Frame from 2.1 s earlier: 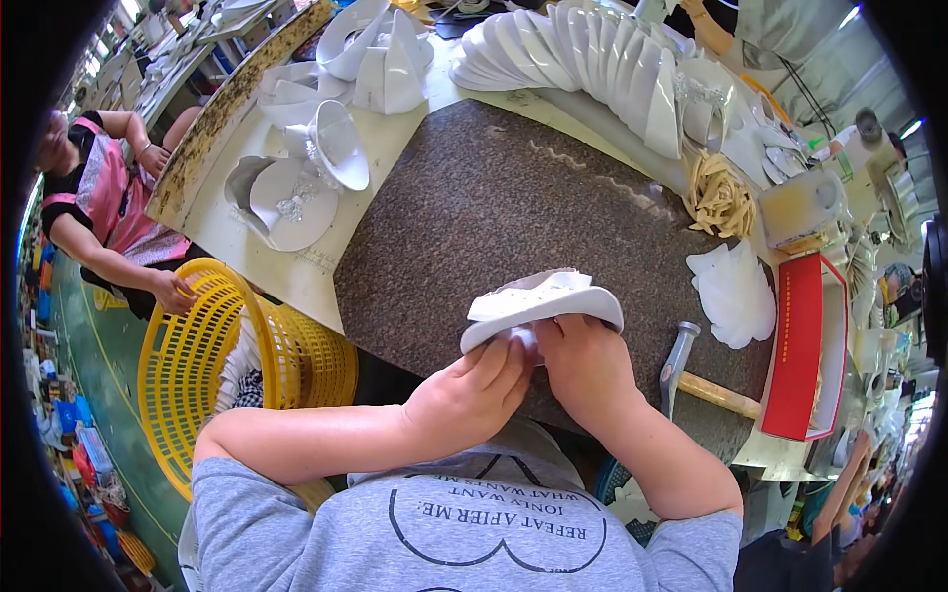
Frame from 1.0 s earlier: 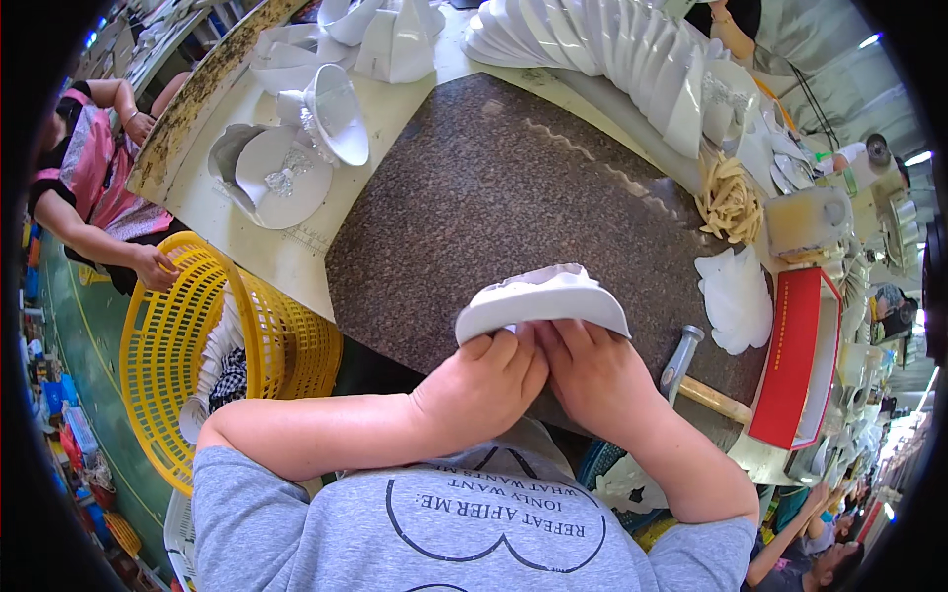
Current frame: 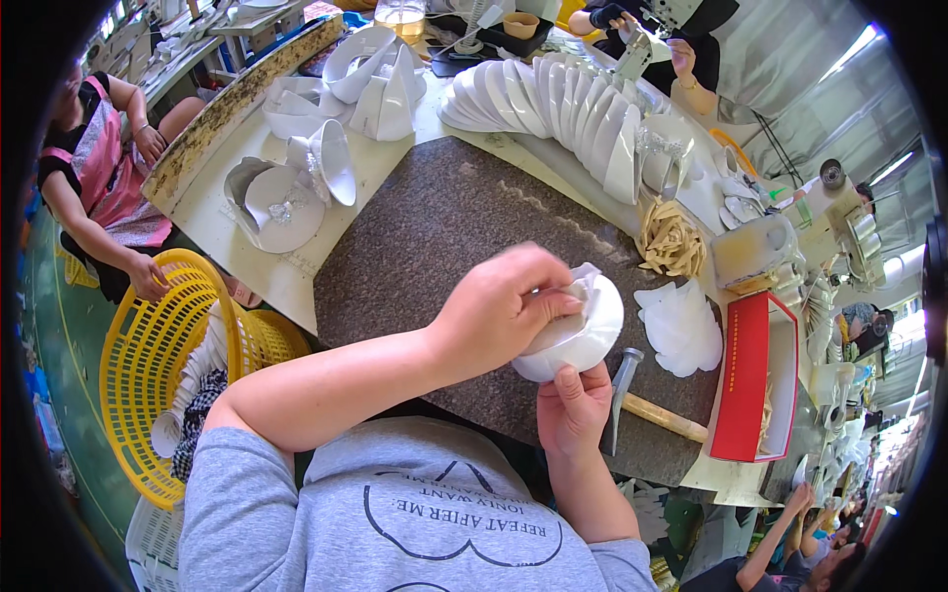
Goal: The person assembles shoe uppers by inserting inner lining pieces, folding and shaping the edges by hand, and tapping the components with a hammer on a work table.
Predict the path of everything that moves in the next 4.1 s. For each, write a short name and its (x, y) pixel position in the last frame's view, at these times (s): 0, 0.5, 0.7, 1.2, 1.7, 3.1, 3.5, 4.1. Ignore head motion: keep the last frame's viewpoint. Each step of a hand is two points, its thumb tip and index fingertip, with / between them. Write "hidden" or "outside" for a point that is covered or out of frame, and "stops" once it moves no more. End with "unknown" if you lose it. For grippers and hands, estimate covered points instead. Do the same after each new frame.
white shoe upper with rhinestone bow: (584, 333) (587, 318) (580, 324) (559, 324) (530, 317) (534, 327) (519, 323) (503, 315)
left hand: (560, 301)/(559, 291) (550, 364)/(552, 325) (541, 369)/(542, 336) (494, 397)/(507, 384) (462, 367)/(468, 370) (491, 364)/(496, 347) (487, 367)/(488, 356) (498, 357)/(488, 363)
right hand: (558, 377)/(562, 339) (571, 369)/(573, 334) (560, 381)/(563, 344) (532, 415)/(538, 353) (502, 385)/(512, 343) (524, 364)/(534, 343) (531, 356)/(540, 335) (509, 355)/(537, 317)

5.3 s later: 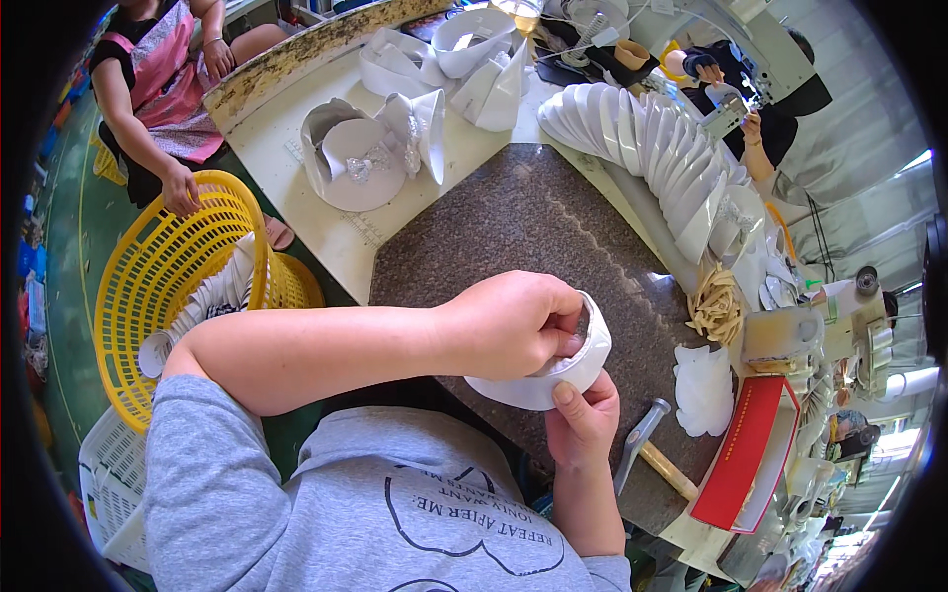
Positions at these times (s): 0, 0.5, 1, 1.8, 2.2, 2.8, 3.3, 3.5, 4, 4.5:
white shoe upper with rhinestone bow: (560, 370) (557, 390) (616, 357) (534, 312) (541, 321) (556, 293) (508, 347) (506, 342) (509, 318) (502, 352)
left hand: (564, 346)/(555, 336) (570, 356)/(568, 347) (615, 341)/(634, 330) (483, 381)/(496, 367) (490, 396)/(513, 379) (527, 298)/(538, 270) (505, 213)/(516, 226) (563, 250)/(556, 239) (489, 382)/(530, 343) (459, 375)/(469, 369)
right hand: (559, 395)/(558, 356) (593, 393)/(568, 342) (611, 383)/(601, 341) (527, 405)/(543, 383) (518, 410)/(534, 389) (584, 380)/(605, 365) (536, 408)/(531, 385) (494, 401)/(490, 378) (538, 385)/(536, 344) (531, 376)/(531, 355)

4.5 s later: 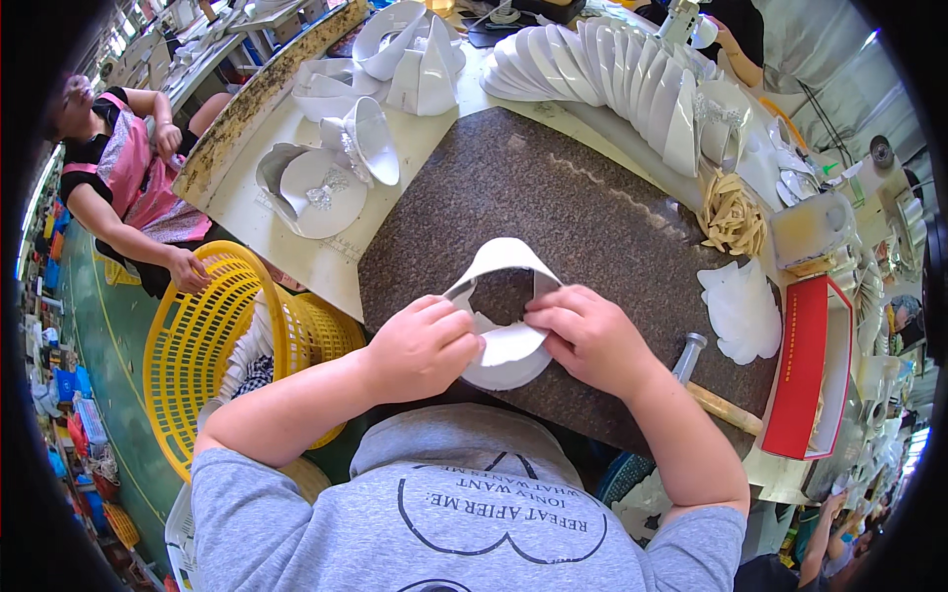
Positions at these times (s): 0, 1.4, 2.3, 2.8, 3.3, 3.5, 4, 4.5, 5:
white shoe upper with rhinestone bow: (505, 326) (504, 334) (525, 289) (524, 270) (522, 273) (522, 272) (530, 309) (536, 303) (580, 314)
left hand: (468, 360)/(475, 351) (447, 439)/(465, 422) (507, 360)/(526, 323) (536, 342)/(544, 305) (530, 339)/(541, 303) (537, 338)/(544, 298) (486, 375)/(509, 352) (544, 364)/(563, 329) (550, 372)/(561, 338)
right hand: (543, 342)/(536, 321) (532, 395)/(510, 380) (562, 351)/(557, 323) (555, 334)/(558, 318) (560, 341)/(552, 318) (561, 337)/(555, 315) (570, 362)/(559, 334) (586, 372)/(575, 353) (631, 327)/(625, 300)

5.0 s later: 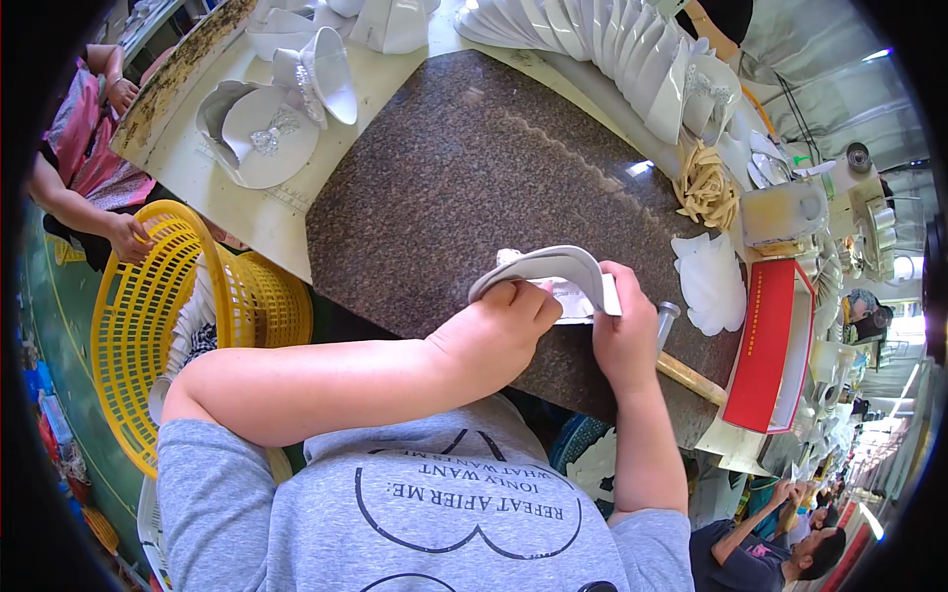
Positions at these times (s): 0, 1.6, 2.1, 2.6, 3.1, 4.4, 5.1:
white shoe upper with rhinestone bow: (548, 275) (543, 295) (551, 295) (551, 292) (577, 271) (564, 274) (590, 285)
left hand: (516, 337)/(528, 301) (562, 321)/(581, 291) (549, 347)/(569, 332) (540, 345)/(569, 335) (512, 326)/(512, 306) (499, 334)/(518, 307) (528, 334)/(544, 304)
right hand: (602, 291)/(597, 263) (590, 307)/(592, 278) (594, 307)/(596, 280) (594, 309)/(597, 280) (560, 338)/(570, 315) (565, 320)/(573, 301) (587, 320)/(590, 299)

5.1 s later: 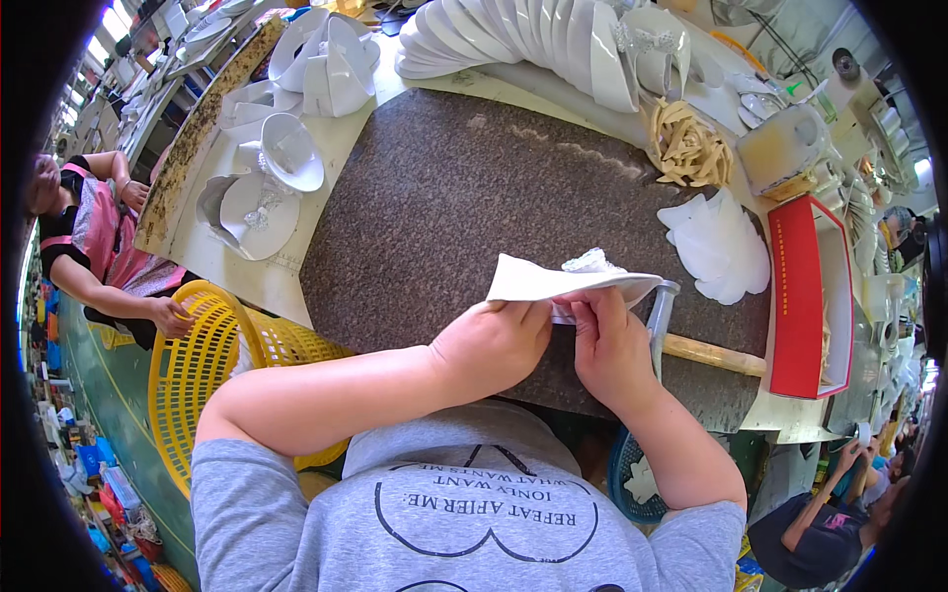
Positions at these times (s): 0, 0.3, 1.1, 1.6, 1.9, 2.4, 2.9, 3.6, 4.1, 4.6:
white shoe upper with rhinestone bow: (572, 283) (562, 269) (523, 280) (528, 279) (540, 281) (536, 269) (539, 261) (530, 260) (533, 281) (533, 289)
left hand: (520, 343)/(531, 311) (478, 341)/(486, 305) (452, 332)/(461, 307) (459, 331)/(468, 303) (473, 344)/(487, 312) (485, 334)/(490, 307) (501, 324)/(498, 311) (532, 329)/(522, 292) (500, 332)/(510, 303) (491, 346)/(506, 315)
right hand: (575, 318)/(572, 296) (565, 338)/(560, 299) (503, 330)/(508, 322) (511, 344)/(510, 322) (524, 346)/(519, 316) (570, 344)/(554, 310) (566, 311)/(562, 294) (560, 310)/(554, 296) (553, 335)/(549, 313) (558, 349)/(546, 325)

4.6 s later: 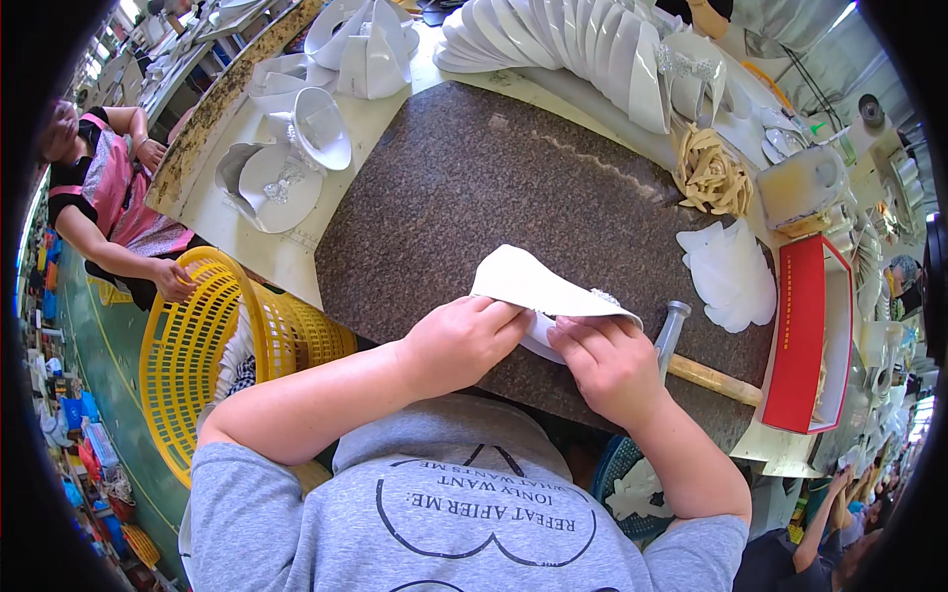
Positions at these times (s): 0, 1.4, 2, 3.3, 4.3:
white shoe upper with rhinestone bow: (551, 296) (566, 300) (534, 316) (531, 307) (512, 326)
left hand: (503, 348)/(521, 318) (544, 377)/(587, 339) (515, 386)/(530, 353) (497, 398)/(548, 368) (465, 363)/(490, 327)
right hand: (568, 358)/(560, 332) (632, 349)/(634, 328) (570, 342)/(585, 348) (570, 379)/(583, 373) (560, 342)/(560, 296)

